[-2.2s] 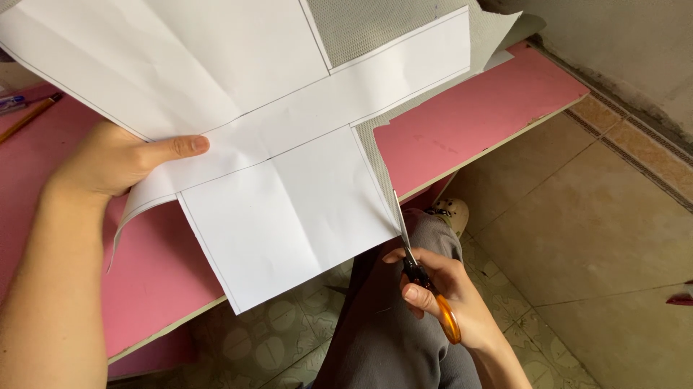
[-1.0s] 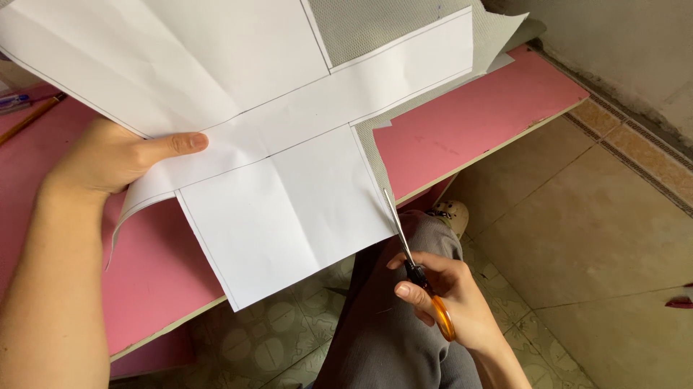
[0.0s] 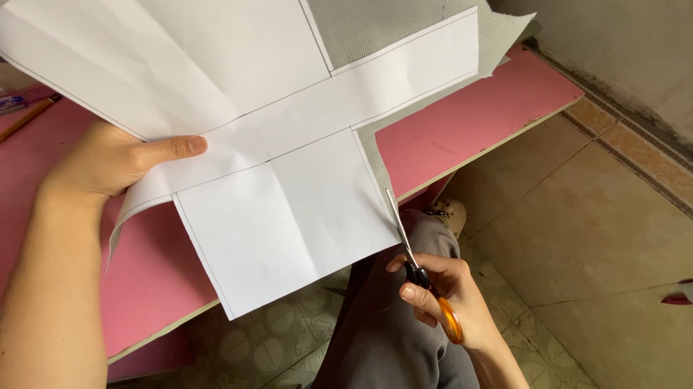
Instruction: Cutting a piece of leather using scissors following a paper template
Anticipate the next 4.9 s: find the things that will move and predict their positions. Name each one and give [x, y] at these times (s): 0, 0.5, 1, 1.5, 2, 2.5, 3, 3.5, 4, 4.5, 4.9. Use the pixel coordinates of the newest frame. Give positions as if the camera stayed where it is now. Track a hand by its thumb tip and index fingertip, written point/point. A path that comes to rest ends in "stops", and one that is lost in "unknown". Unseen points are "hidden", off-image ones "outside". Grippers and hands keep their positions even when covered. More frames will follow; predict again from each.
grey leather piece with white paper template: [260, 137] [267, 144] [266, 144] [271, 147] [281, 156] [280, 155] [279, 154] [288, 163] [288, 164] [288, 162] [293, 170]
left hand: [200, 144]/[199, 95] [209, 149]/[211, 103] [208, 147]/[206, 102] [214, 150]/[215, 112] [221, 157]/[229, 114] [221, 157]/[227, 115] [220, 156]/[225, 113] [230, 164]/[236, 123] [232, 166]/[237, 127] [230, 164]/[241, 124] [237, 170]/[248, 132]
right hand: [401, 288]/[391, 277] [389, 285]/[390, 274] [385, 285]/[392, 279] [394, 283]/[392, 281] [397, 282]/[389, 279] [399, 282]/[386, 270] [397, 281]/[387, 270] [397, 282]/[387, 264] [404, 286]/[385, 274] [395, 280]/[382, 263] [395, 281]/[384, 267]

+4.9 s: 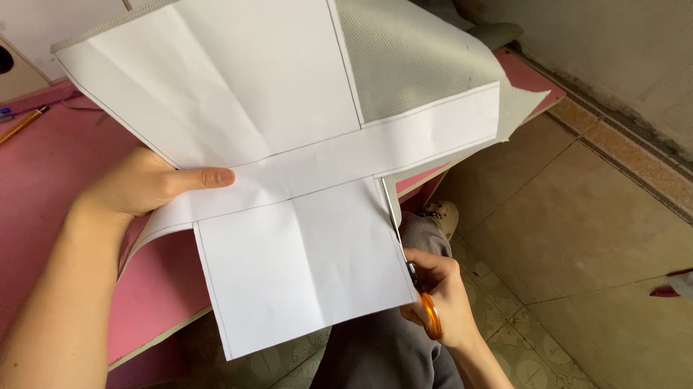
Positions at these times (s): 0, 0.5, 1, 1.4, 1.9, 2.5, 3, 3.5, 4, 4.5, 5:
orange-handled scissors: [412, 267] [414, 265] [413, 264] [414, 263] [415, 263] [417, 263] [415, 261] [412, 260] [409, 249] [442, 261] [456, 221]
grey leather piece with white paper template: [285, 175] [290, 178] [290, 179] [296, 185] [301, 188] [301, 189] [305, 194] [303, 196] [313, 196] [316, 187] [370, 215]
left hand: [228, 177]/[239, 139] [237, 181]/[247, 142] [235, 180]/[246, 148] [240, 185]/[252, 150] [245, 189]/[260, 160] [246, 191]/[258, 157] [251, 195]/[263, 164] [247, 198]/[261, 156] [320, 233]/[310, 137] [307, 194]/[277, 222] [382, 217]/[369, 129]
right hand: [388, 283]/[377, 269] [397, 295]/[378, 255] [403, 294]/[380, 252] [386, 286]/[379, 256] [389, 285]/[381, 251] [390, 285]/[380, 249] [390, 282]/[383, 245] [393, 280]/[383, 247] [398, 276]/[389, 270] [424, 279]/[438, 296] [408, 207]/[425, 210]

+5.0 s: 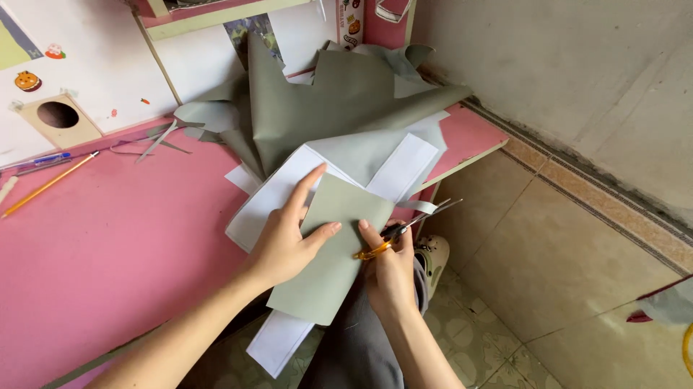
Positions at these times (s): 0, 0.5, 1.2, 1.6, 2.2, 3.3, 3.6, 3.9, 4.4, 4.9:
orange-handled scissors: [401, 229] [395, 219] [398, 205] [400, 203] [402, 211] [397, 227] [399, 232] [395, 233] stops
grey leather piece with white paper template: [330, 221] [315, 224] [322, 200] [312, 199] [317, 207] [320, 223] stops
left hand: [335, 220]/[325, 158] [306, 184]/[260, 121] [309, 216]/[276, 208] [295, 207]/[264, 196] [304, 216]/[307, 193] [300, 232]/[307, 214] [301, 230]/[309, 207] [305, 232]/[299, 220] [306, 232]/[308, 210] [307, 232]/[313, 217]
right hand: [361, 217]/[379, 222] [340, 230]/[363, 219] [342, 201]/[367, 184] [372, 209]/[374, 198] [357, 214]/[374, 211] [387, 240]/[383, 256] [383, 243]/[386, 255] [380, 242]/[374, 230] [369, 238]/[369, 222] [370, 238]/[369, 219]

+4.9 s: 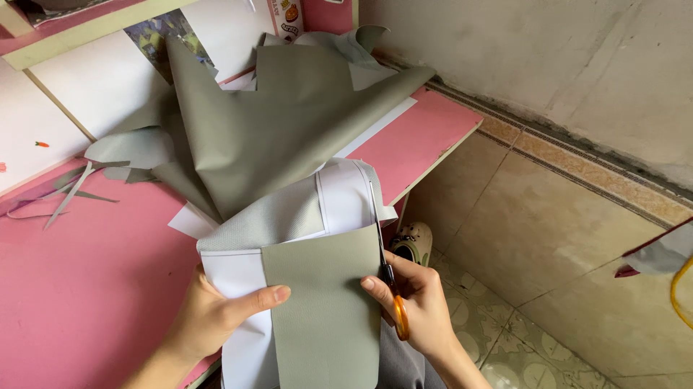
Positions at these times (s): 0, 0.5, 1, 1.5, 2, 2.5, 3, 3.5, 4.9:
orange-handled scissors: [386, 267] [386, 267] [384, 259] [387, 258] [388, 259] [390, 259] [386, 255] [387, 254] [382, 237]
grey leather piece with white paper template: [300, 272] [301, 269] [296, 262] [300, 267] [302, 270] [302, 268] [300, 265] [302, 265] [301, 255]
left hand: [285, 290]/[288, 268] [282, 289]/[259, 284] [273, 283]/[276, 253] [282, 290]/[287, 258] [287, 290]/[286, 243] [284, 292]/[286, 254] [283, 289]/[285, 253] [285, 289]/[288, 260] [281, 289]/[281, 256]
right hand: [363, 282]/[356, 254] [366, 280]/[359, 258] [363, 273]/[352, 255] [364, 269]/[357, 258] [364, 269]/[359, 261] [369, 277]/[364, 264] [364, 267]/[357, 253] [366, 266]/[361, 261] [359, 248]/[359, 258]

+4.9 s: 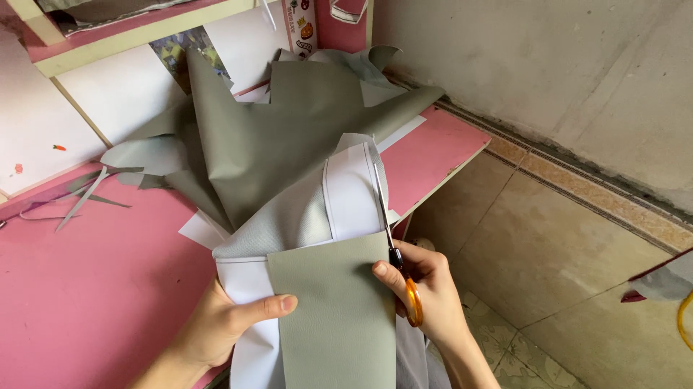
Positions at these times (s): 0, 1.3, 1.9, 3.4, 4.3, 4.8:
orange-handled scissors: [394, 254] [395, 249] [383, 261] [331, 314] [325, 295] [324, 304]
grey leather piece with white paper template: [312, 269] [314, 268] [297, 277] [250, 330] [252, 313] [245, 321]
left hand: [291, 302]/[292, 268] [291, 304]/[296, 259] [166, 232]/[208, 232] [252, 268]/[247, 241] [259, 260]/[245, 247] [254, 268]/[240, 255]
right hand: [371, 264]/[370, 274] [375, 254]/[380, 273] [352, 285]/[345, 271] [309, 346]/[297, 311] [303, 317]/[326, 317] [303, 335]/[325, 325]

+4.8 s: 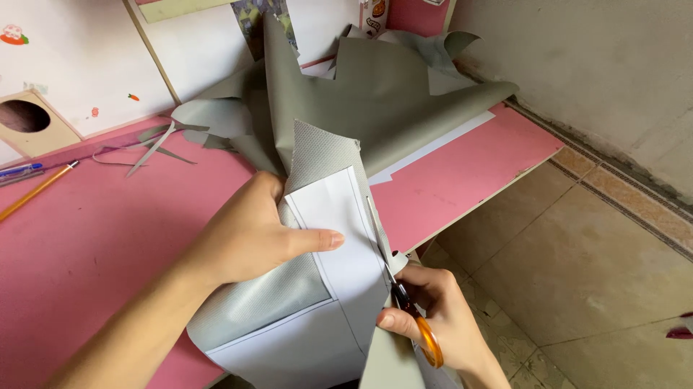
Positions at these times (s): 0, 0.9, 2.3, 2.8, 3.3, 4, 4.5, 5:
orange-handled scissors: [397, 289] [396, 298] [397, 303] [393, 301] stops
grey leather piece with white paper template: [321, 292] [315, 302] [316, 305] [314, 304] [314, 303] [320, 310] stops
left hand: [337, 241]/[323, 226] [335, 248]/[320, 233] [337, 253]/[327, 241] [337, 251]/[325, 225] [337, 249]/[331, 225] [342, 258]/[341, 229] [350, 247]/[344, 229] [349, 246]/[336, 233]
right hand: [380, 315]/[392, 309] [367, 322]/[400, 319] [374, 333]/[403, 322] [365, 321]/[401, 322] [367, 319]/[395, 317] [367, 315]/[420, 316] [366, 317]/[421, 316] [370, 318]/[407, 317]

